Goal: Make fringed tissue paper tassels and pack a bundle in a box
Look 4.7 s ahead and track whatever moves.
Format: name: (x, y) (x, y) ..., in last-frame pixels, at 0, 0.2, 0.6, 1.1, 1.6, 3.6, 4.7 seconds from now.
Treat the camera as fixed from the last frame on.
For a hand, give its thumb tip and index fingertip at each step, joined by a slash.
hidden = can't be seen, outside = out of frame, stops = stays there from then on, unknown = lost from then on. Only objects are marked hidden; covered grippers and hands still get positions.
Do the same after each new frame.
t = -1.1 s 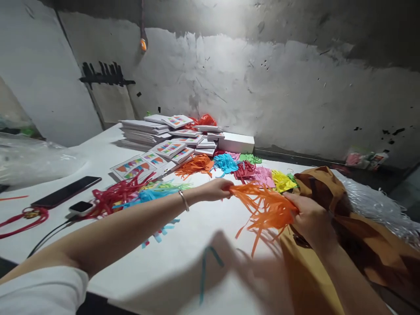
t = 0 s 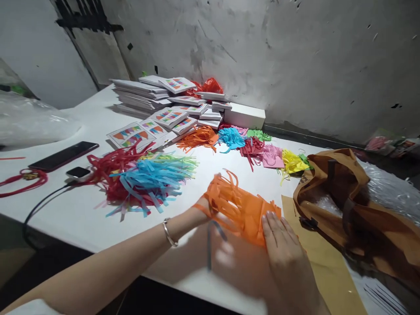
orange fringed tissue sheet: (248, 214) (241, 218) (245, 211) (243, 211) (243, 211) (236, 228) (238, 228)
thin blue paper strip: (209, 236) (209, 236) (205, 251) (205, 235) (203, 238) hidden hidden
right hand: (274, 241)/(263, 220) (259, 236)/(252, 218) (259, 226)/(251, 212) (258, 225)/(252, 212) (259, 226)/(252, 212) (249, 238)/(241, 222) (245, 246)/(244, 256)

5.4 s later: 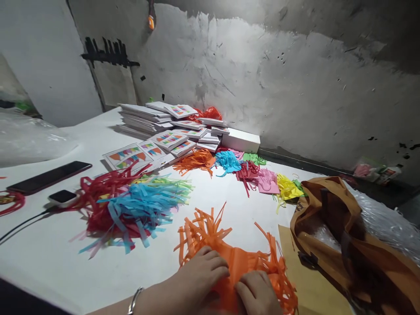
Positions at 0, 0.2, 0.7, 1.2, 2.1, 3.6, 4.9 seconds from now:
left hand: (221, 291)/(223, 286) (221, 287)/(217, 292) (218, 252)/(216, 263) (216, 252)/(220, 254) (222, 264)/(218, 275) (220, 259)/(216, 266) (227, 264)/(226, 259)
right hand: (240, 286)/(235, 291) (244, 289)/(233, 291) (248, 260)/(248, 272) (232, 277)/(228, 279) (238, 275)/(232, 279) (250, 270)/(242, 280) (243, 266)/(238, 278)

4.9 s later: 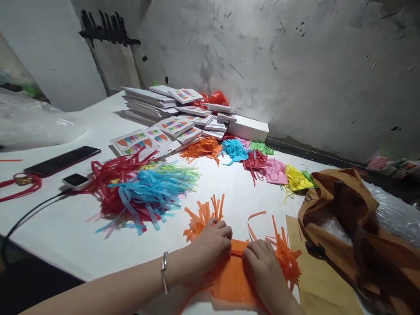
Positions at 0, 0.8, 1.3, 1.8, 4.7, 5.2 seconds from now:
orange fringed tissue sheet: (237, 250) (242, 247) (267, 225) hidden hidden (339, 292)
orange fringed tissue sheet: (231, 283) (231, 283) (251, 275) (244, 253) stops
left hand: (234, 249)/(233, 244) (236, 245)/(232, 251) (235, 277)/(242, 264) (279, 283)/(279, 292) (344, 224)/(335, 222) (346, 293)/(321, 280)
right hand: (250, 252)/(245, 263) (248, 253)/(241, 258) (309, 228)/(307, 229) unknown

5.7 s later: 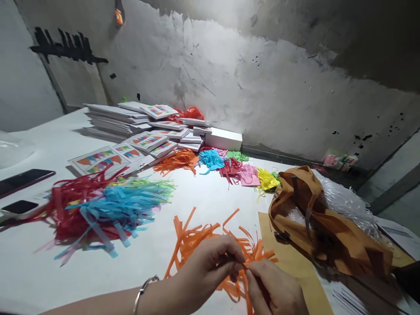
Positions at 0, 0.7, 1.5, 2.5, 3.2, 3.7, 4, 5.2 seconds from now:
orange fringed tissue sheet: (245, 273) (222, 282) (116, 210) stops
orange fringed tissue sheet: (213, 254) (213, 254) (211, 256) (210, 272) (210, 265) (208, 263) (214, 263) (205, 270)
left hand: (245, 267)/(243, 270) (219, 285)/(217, 276) (164, 247)/(177, 234) (187, 294)/(202, 291) (194, 255)/(190, 267) (174, 235)/(180, 236) (205, 286)/(200, 280) (194, 277)/(201, 279)
right hand: (250, 274)/(242, 279) (220, 285)/(218, 289) (221, 284)/(211, 274) (217, 308)/(214, 292) (226, 257)/(225, 254) (226, 276)/(216, 274) (224, 277)/(215, 276) (215, 281)/(205, 274)

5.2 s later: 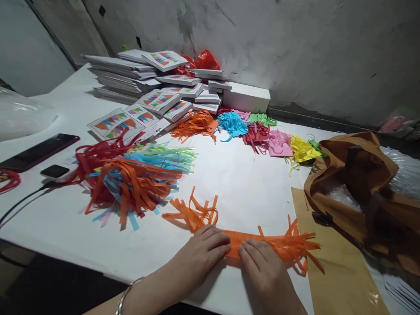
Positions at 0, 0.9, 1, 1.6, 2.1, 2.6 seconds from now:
left hand: (225, 251)/(233, 253) (223, 233)/(224, 234) (226, 238)/(224, 244) (223, 232)/(219, 240) (226, 237)/(226, 243) (228, 238)/(226, 246)
right hand: (250, 261)/(237, 250) (246, 246)/(240, 254) (240, 246)/(236, 247) (260, 242)/(257, 249) (241, 244)/(237, 254) (258, 252)/(252, 257)

